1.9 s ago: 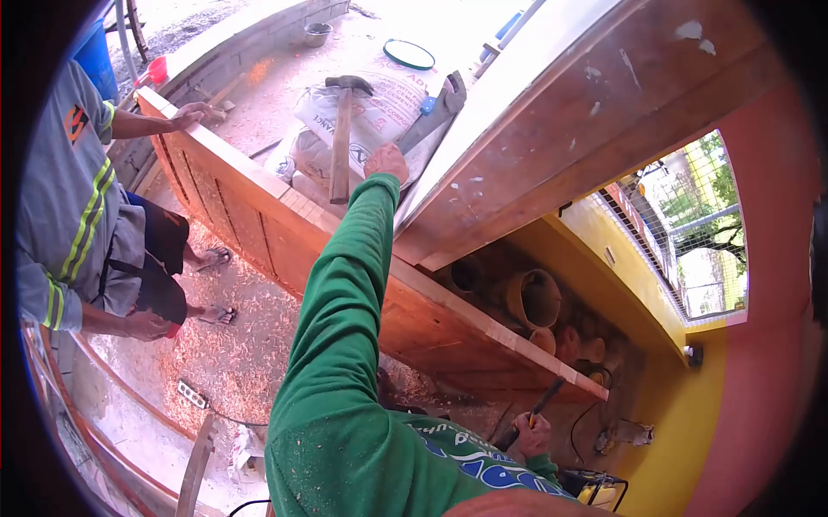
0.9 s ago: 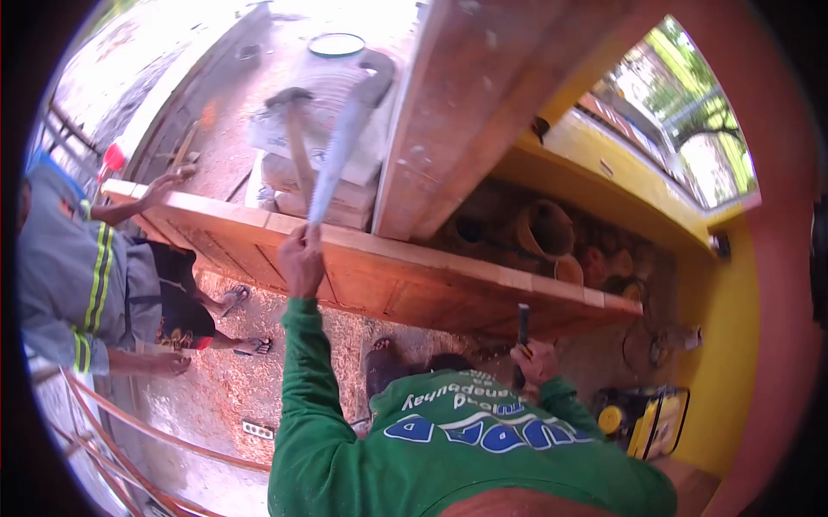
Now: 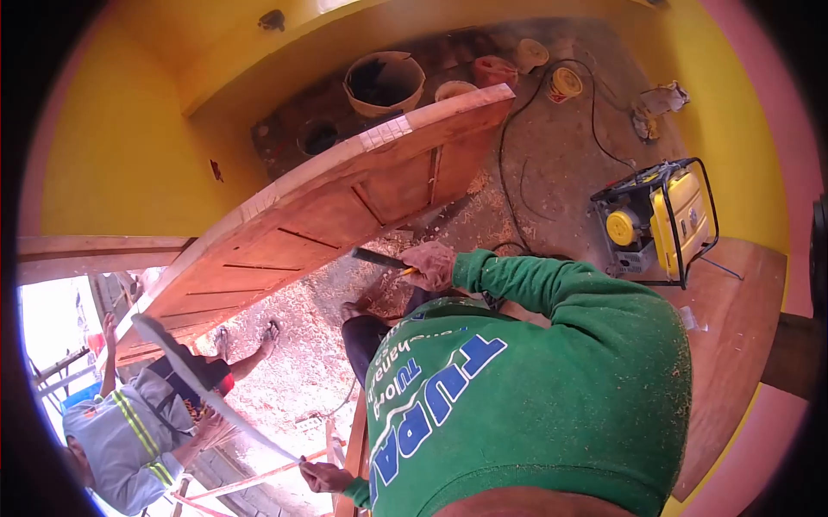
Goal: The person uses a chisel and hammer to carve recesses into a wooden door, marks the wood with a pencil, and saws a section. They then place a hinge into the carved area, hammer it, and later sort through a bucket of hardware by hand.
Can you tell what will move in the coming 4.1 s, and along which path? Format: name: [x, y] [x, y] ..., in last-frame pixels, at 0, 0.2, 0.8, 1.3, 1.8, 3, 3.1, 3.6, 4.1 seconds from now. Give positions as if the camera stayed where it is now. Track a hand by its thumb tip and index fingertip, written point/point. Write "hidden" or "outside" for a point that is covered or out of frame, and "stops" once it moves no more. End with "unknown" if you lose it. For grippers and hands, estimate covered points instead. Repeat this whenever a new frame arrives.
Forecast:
hand saw: [204, 392] [224, 327] [402, 270] [384, 253] [461, 129] outside outside outside outside
chisel with black and yellow handle: [404, 265] [379, 305] [330, 324] [410, 234] [495, 111] [575, 111] [582, 116] [575, 118] [559, 70]
yellow pencil: [409, 270] [395, 304] [344, 326] [426, 234] [501, 97] [579, 101] [585, 105] [576, 108] [555, 55]
left hand: [301, 463]/[304, 456] [304, 428]/[309, 420] [305, 367]/[280, 354] [396, 394]/[278, 327] [476, 238]/[470, 230] outside outside outside outside
right hand: [407, 278]/[408, 269] [390, 309]/[388, 300] [352, 334]/[326, 313] [408, 257]/[406, 243] [478, 103]/[476, 111] [569, 102]/[567, 105] [576, 106]/[574, 108] [569, 111]/[567, 113] [549, 60]/[548, 64]

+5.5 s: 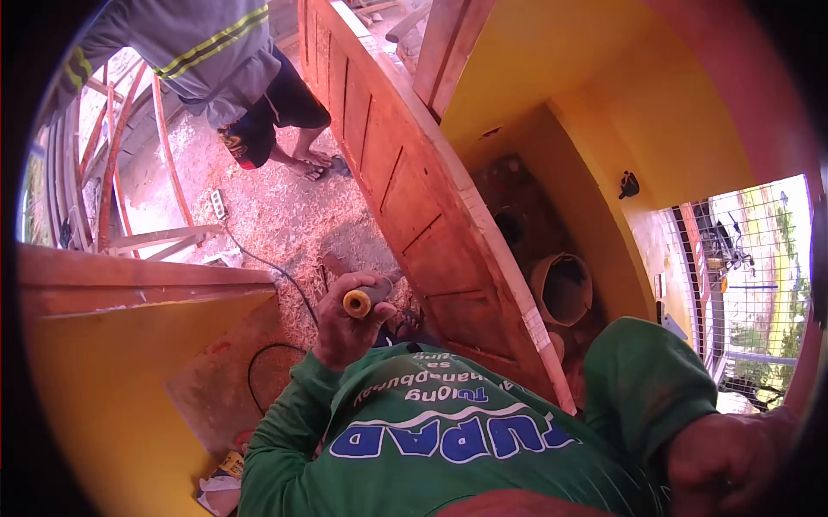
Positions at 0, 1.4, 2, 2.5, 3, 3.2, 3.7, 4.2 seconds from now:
claw hammer with wooden handle: hidden [323, 59] [312, 252] [328, 261] [338, 259] [339, 258] [342, 263] [345, 265]
chisel with black and yellow handle: [373, 293] [589, 410] [601, 348] [597, 340] stops
left hand: [395, 311]/[374, 282] [337, 88]/[332, 88] [321, 278]/[316, 264] [334, 283]/[330, 269] [339, 283]/[331, 271] [340, 283]/[332, 271] [341, 286]/[334, 274] [344, 287]/[337, 276]

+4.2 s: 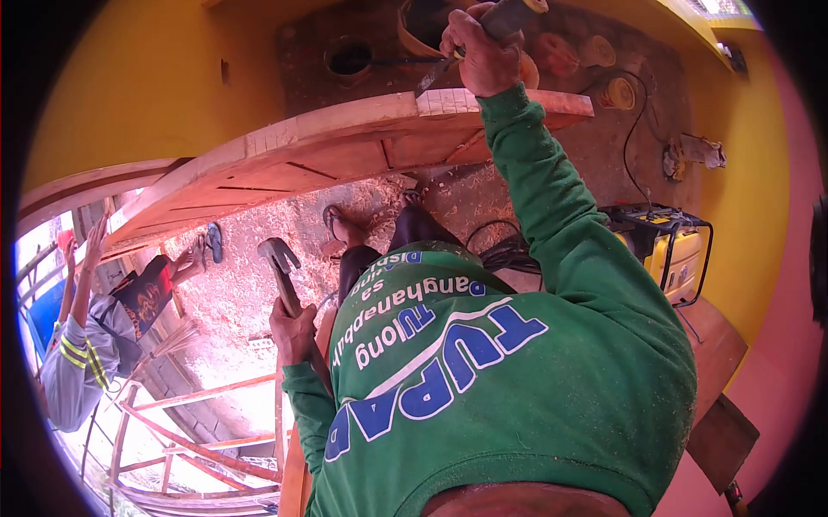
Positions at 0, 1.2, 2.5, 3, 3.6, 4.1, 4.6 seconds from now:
claw hammer with wooden handle: [290, 297] [422, 27] [342, 52] [348, 67] [348, 81] [348, 81] hidden
chisel with black and yellow handle: [476, 37] [442, 43] [444, 58] [441, 63] [436, 67] [437, 66] [440, 51]
left hand: [310, 305]/[299, 307] [390, 29]/outside [290, 103]/[304, 53] [293, 124]/[306, 79] [303, 135]/[308, 85] [302, 134]/[307, 90] [378, 18]/outside
right hand: [457, 13]/[463, 32] [415, 38]/[415, 32] [429, 16]/[428, 8] [429, 17]/[428, 6] [425, 17]/[426, 5] [425, 19]/[428, 5] [418, 25]/[423, 20]

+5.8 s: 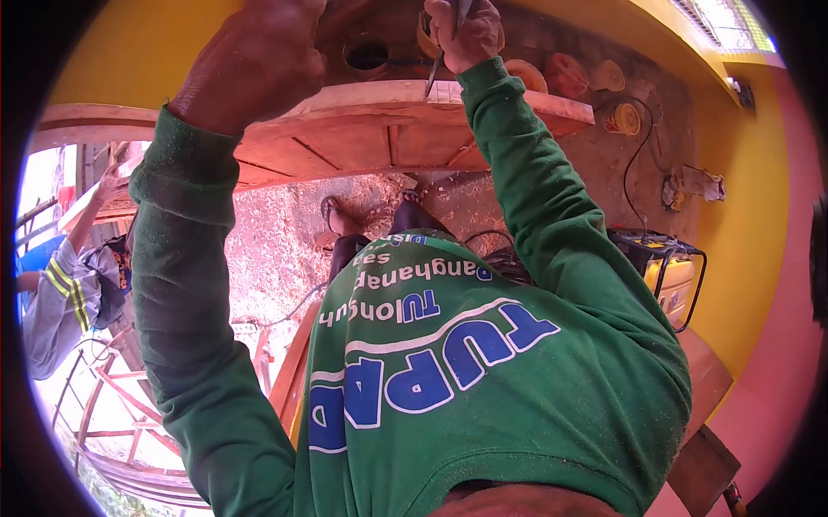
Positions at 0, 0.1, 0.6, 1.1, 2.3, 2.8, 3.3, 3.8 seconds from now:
claw hammer with wooden handle: [356, 13] [356, 13] [376, 14] [397, 15] [378, 36] [373, 41] [374, 42] [381, 44]
chisel with black and yellow handle: [445, 41] [445, 42] [449, 35] [439, 33] [441, 62] stops
left hand: [308, 40]/[322, 4] [305, 48]/[322, 11] outside [339, 29]/[356, 14] [322, 66]/[337, 61] [317, 73]/[339, 62] [338, 77]/[371, 54] [339, 65]/[357, 59]
right hand: [430, 1]/outside [427, 4]/outside [421, 17]/[432, 18] [417, 19]/[426, 14] outside [429, 10]/outside [429, 12]/outside [434, 15]/outside

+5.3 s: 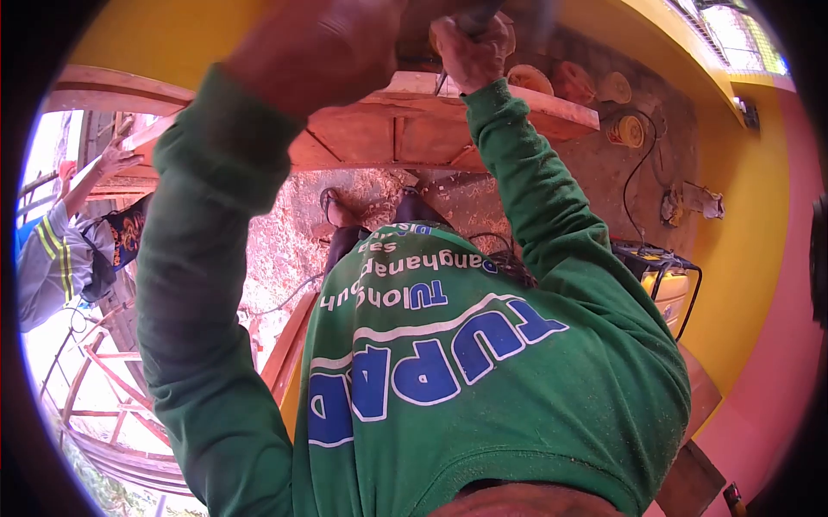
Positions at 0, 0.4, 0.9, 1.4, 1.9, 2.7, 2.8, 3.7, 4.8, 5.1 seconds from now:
claw hammer with wooden handle: [446, 10] [414, 7] [307, 86] [314, 136] [352, 102] [329, 82] [335, 80] [322, 84] stops
chisel with black and yellow handle: [461, 41] [479, 30] [450, 66] [482, 43] [484, 79] [477, 156] [479, 185] [610, 135] [570, 68] [580, 54]
left hand: [375, 25]/[399, 13] [346, 38]/[362, 1] [286, 140]/[278, 120] [308, 186]/[293, 164] [328, 129]/[329, 107] [308, 99]/[314, 62] [308, 87]/[308, 54] [587, 181]/[575, 166] [573, 64]/[564, 71] [586, 50]/[575, 58]
right hand: [437, 32]/[440, 25] [446, 19]/[452, 19] [442, 92]/[441, 70] [451, 54]/[458, 35] [455, 103]/[456, 74] [457, 166]/[445, 153] [472, 194]/[465, 181] [643, 159]/[644, 147] outside outside

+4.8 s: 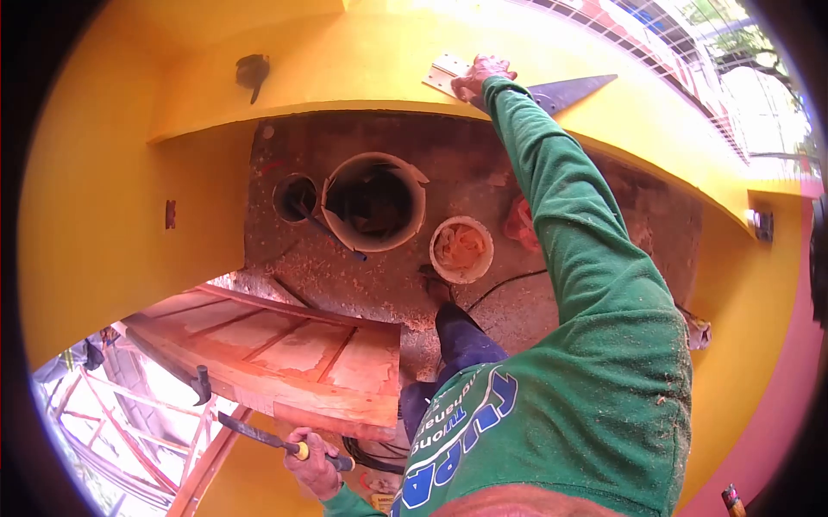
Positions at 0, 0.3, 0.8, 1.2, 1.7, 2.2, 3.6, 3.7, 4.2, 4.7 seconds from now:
chisel with black and yellow handle: [292, 448] [314, 430] [336, 423] [347, 421] [276, 418] [272, 475] [249, 421] [244, 418] [244, 413] [246, 410]
brass door hinge: [448, 75] [449, 75] [446, 75] [449, 76] [352, 340] [268, 443] [255, 387] [257, 388] stops
left hand: [311, 433]/[307, 431] [336, 416]/[330, 413] [355, 414]/[345, 409] [367, 413]/[354, 410] [297, 417]/[271, 391] [271, 463]/[269, 456] [243, 413]/[251, 405] [238, 409]/[246, 404] [244, 406]/[248, 405] [247, 402]/[253, 403]
right hand: [461, 92]/[478, 72] [458, 84]/[473, 65] [455, 80]/[471, 60] [454, 73]/[463, 68] [341, 331]/[328, 313] [265, 431]/[265, 424] [244, 387]/[247, 377] stops

